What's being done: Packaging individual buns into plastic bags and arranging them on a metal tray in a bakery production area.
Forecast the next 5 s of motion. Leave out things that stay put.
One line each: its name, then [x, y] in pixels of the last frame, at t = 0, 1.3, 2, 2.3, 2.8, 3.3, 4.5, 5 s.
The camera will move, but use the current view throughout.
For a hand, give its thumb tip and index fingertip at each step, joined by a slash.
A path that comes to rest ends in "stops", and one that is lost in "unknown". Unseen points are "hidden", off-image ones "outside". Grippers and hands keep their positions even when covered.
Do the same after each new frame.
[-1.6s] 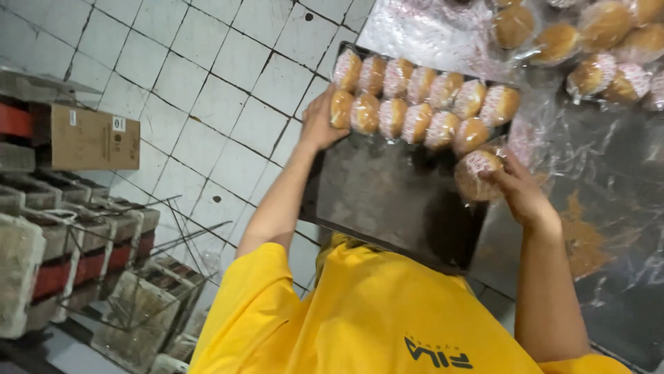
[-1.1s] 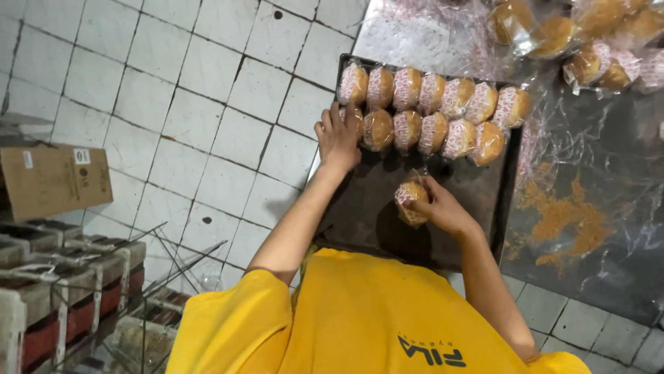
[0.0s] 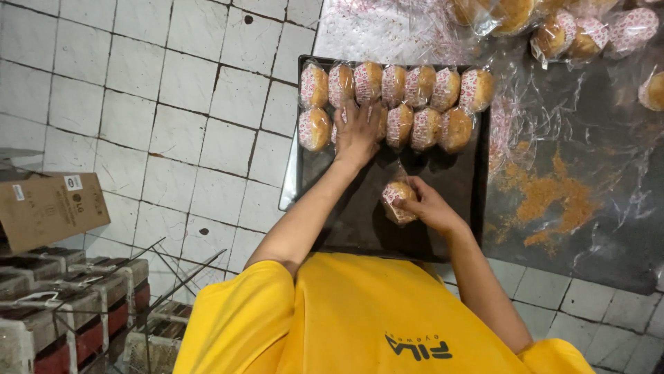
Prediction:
wrapped bun in pink patterned liner: [399, 202] [511, 167] [479, 132] [475, 134] [483, 133] [486, 137] stops
wrapped bun in pink patterned liner: [654, 91] [654, 91] [654, 91] [654, 91] [654, 91] [654, 91] [523, 214] [514, 241]
left hand: [375, 146]/[376, 106] [454, 132]/[465, 113] [461, 126]/[464, 115] [455, 131]/[461, 117] [447, 165]/[456, 115] [497, 184]/[493, 202] [609, 244]/[607, 192] [597, 297]/[602, 213]
right hand: [395, 204]/[398, 181] [507, 163]/[514, 146] [471, 122]/[485, 116] [475, 122]/[497, 109] [482, 138]/[492, 121] [616, 121]/[615, 130] [645, 224]/[634, 211] [590, 208]/[600, 214]

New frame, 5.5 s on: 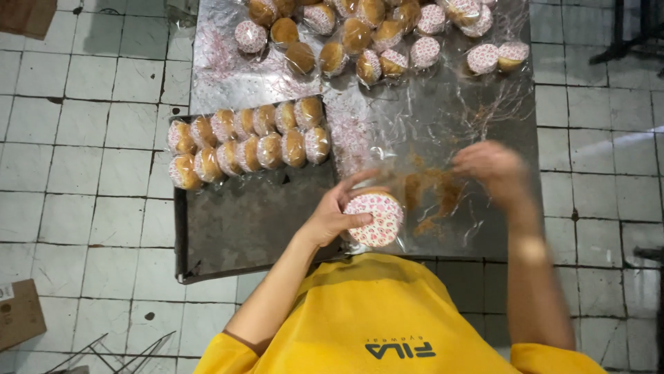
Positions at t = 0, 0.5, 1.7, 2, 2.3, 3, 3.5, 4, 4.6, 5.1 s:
wrapped bun in pink patterned liner: [373, 217] [446, 166] [397, 183] [391, 180] [400, 183] [406, 182] [411, 179] [389, 179] [380, 180] [382, 182]
left hand: [371, 220]/[375, 171] [470, 201]/[442, 147] [420, 188]/[404, 157] [413, 185]/[399, 148] [422, 189]/[405, 152] [433, 184]/[416, 151] [431, 185]/[413, 150] [391, 178]/[376, 146] [372, 181]/[358, 154] [385, 187]/[365, 158]
right hand: [490, 160]/[488, 176] [455, 184]/[466, 160] [424, 192]/[414, 173] [411, 189]/[400, 175] [421, 190]/[408, 174] [431, 190]/[417, 171] [430, 185]/[415, 173] [399, 186]/[391, 165] [407, 171]/[403, 157] [391, 197]/[394, 160]

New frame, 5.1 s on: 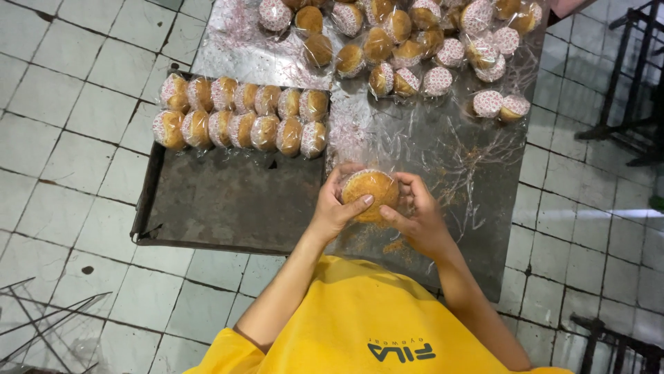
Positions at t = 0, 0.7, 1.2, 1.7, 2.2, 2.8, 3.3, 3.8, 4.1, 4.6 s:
wrapped bun in pink patterned liner: [369, 194] [373, 184] [392, 207] [405, 216] [412, 236] [409, 204] [418, 234] [435, 232] [400, 196] [381, 162]
left hand: [376, 199]/[362, 166] [378, 192]/[361, 163] [398, 206]/[397, 173] [417, 220]/[400, 153] [420, 236]/[415, 173] [424, 211]/[400, 160] [430, 183]/[429, 188] [417, 173]/[416, 180] [388, 187]/[387, 190] [396, 175]/[395, 154]
right hand: [378, 210]/[390, 175] [366, 222]/[394, 173] [412, 214]/[414, 192] [404, 163]/[406, 156] [474, 140]/[471, 141] [452, 194]/[457, 179] [434, 216]/[430, 193] [473, 184]/[475, 191] [419, 191]/[422, 194] [456, 131]/[466, 120]

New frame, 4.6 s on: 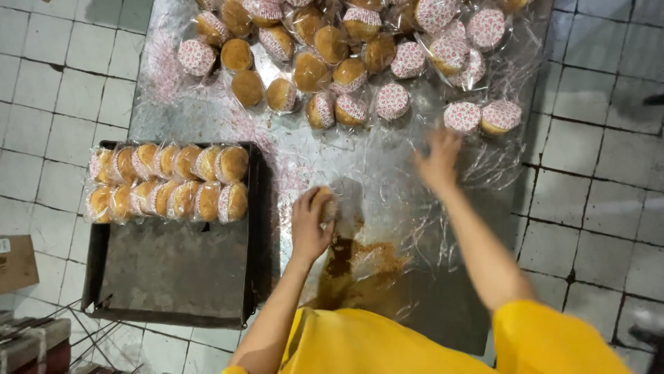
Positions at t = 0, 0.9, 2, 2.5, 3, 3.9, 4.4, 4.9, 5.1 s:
wrapped bun in pink patterned liner: [462, 117] [367, 259] [185, 342] [223, 370] [340, 359] [393, 360] [330, 267] [345, 315] [325, 340]
left hand: [336, 222]/[330, 199] [354, 254]/[355, 237] [167, 358]/[175, 287] outside/[225, 306] outside/[346, 297] [389, 362]/[399, 281] [340, 278]/[329, 242] [326, 262]/[331, 255] [305, 281]/[310, 275]
right hand: [413, 158]/[426, 142] [369, 280]/[378, 243] [173, 299]/[176, 295] [298, 284]/[286, 289] [358, 289]/[355, 290] [442, 259]/[441, 261] [399, 289]/[407, 254] [346, 335]/[354, 280] [369, 310]/[378, 305]

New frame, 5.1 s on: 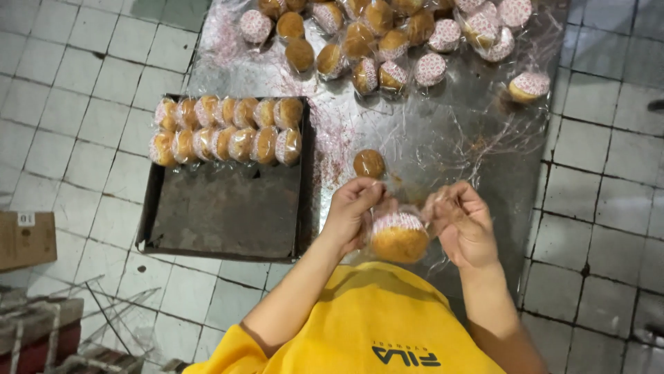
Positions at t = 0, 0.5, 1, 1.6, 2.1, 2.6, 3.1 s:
wrapped bun in pink patterned liner: [368, 164] [368, 164] [366, 165] [298, 178] [193, 174] [178, 179] [178, 179]
wrapped bun in pink patterned liner: [398, 236] [351, 220] [306, 233] [168, 174] [146, 176] [152, 180] [152, 180]
left hand: [380, 185]/[381, 185] [335, 218]/[333, 215] [295, 228]/[302, 207] [184, 181]/[164, 164] [182, 190]/[175, 174] [234, 198]/[235, 208] [379, 280]/[380, 273]
right hand: [443, 204]/[449, 202] [364, 221]/[371, 212] [346, 176]/[356, 159] [292, 181]/[291, 163] [199, 178]/[216, 164] [379, 207]/[379, 212] [406, 233]/[400, 235]

